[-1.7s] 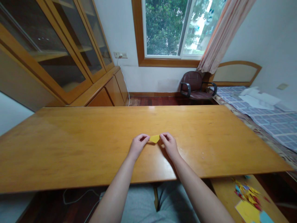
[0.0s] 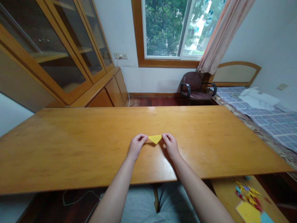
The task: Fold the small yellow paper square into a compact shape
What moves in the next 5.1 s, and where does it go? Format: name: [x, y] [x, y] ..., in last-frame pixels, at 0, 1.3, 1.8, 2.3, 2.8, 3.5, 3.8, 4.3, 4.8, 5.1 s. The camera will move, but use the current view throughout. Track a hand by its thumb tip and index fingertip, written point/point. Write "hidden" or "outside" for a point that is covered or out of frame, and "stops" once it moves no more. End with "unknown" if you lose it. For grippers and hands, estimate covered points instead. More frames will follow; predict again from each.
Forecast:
left hand: [147, 137]/[147, 139] [153, 143]/[153, 137] [152, 141]/[152, 137] [148, 138]/[150, 137] [149, 138]/[150, 137] [148, 137]/[147, 137] [149, 138]/[148, 137] [149, 139]/[148, 133] stops
right hand: [163, 135]/[162, 139] [163, 134]/[162, 139] [161, 135]/[159, 140] [156, 140]/[154, 141] [155, 142]/[154, 146] [157, 140]/[156, 143] [158, 138]/[157, 140] [159, 138]/[159, 137] [160, 139]/[155, 138] [158, 141]/[154, 139]

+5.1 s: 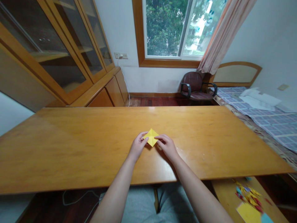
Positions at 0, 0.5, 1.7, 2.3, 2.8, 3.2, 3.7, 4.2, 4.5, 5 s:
left hand: [149, 138]/[148, 133] [146, 141]/[150, 138] [152, 141]/[151, 140] [153, 141]/[150, 136] [152, 141]/[152, 136] [152, 142]/[152, 137] [153, 142]/[152, 137] [152, 141]/[152, 139] stops

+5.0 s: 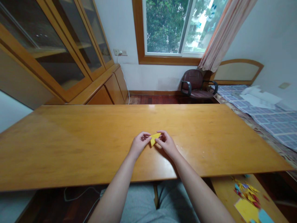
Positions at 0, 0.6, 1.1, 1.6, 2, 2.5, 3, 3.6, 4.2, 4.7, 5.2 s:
right hand: [156, 140]/[157, 133] [156, 140]/[157, 133] [157, 140]/[157, 133] [157, 139]/[157, 133] [157, 139]/[158, 133] [157, 139]/[158, 133] [157, 139]/[158, 133] [157, 139]/[158, 133] [157, 139]/[158, 133] [162, 134]/[164, 131] [163, 133]/[164, 129]

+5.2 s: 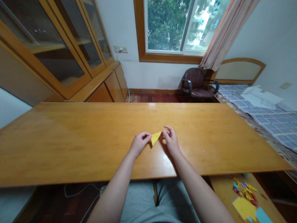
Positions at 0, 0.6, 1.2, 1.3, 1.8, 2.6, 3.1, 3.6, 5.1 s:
right hand: [163, 131]/[164, 128] [162, 133]/[163, 128] [162, 132]/[161, 129] [160, 133]/[158, 133] [156, 136]/[156, 140] [156, 137]/[155, 141] [158, 135]/[157, 139] [156, 137]/[155, 140] [156, 137]/[155, 139]

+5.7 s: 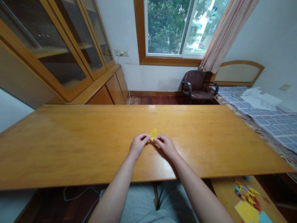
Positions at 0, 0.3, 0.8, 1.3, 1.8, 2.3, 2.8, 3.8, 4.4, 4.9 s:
small folded yellow paper: [153, 135] [151, 134] [151, 134] [148, 131] [155, 136] stops
left hand: [150, 137]/[151, 139] [149, 136]/[149, 138] [148, 136]/[148, 138] [145, 134]/[145, 136] [151, 137]/[151, 139] stops

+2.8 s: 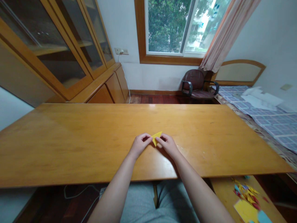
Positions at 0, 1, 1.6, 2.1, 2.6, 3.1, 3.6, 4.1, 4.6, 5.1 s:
small folded yellow paper: [155, 137] [155, 138] [156, 136] [157, 137] [157, 137] [157, 137] [155, 138] [153, 142] stops

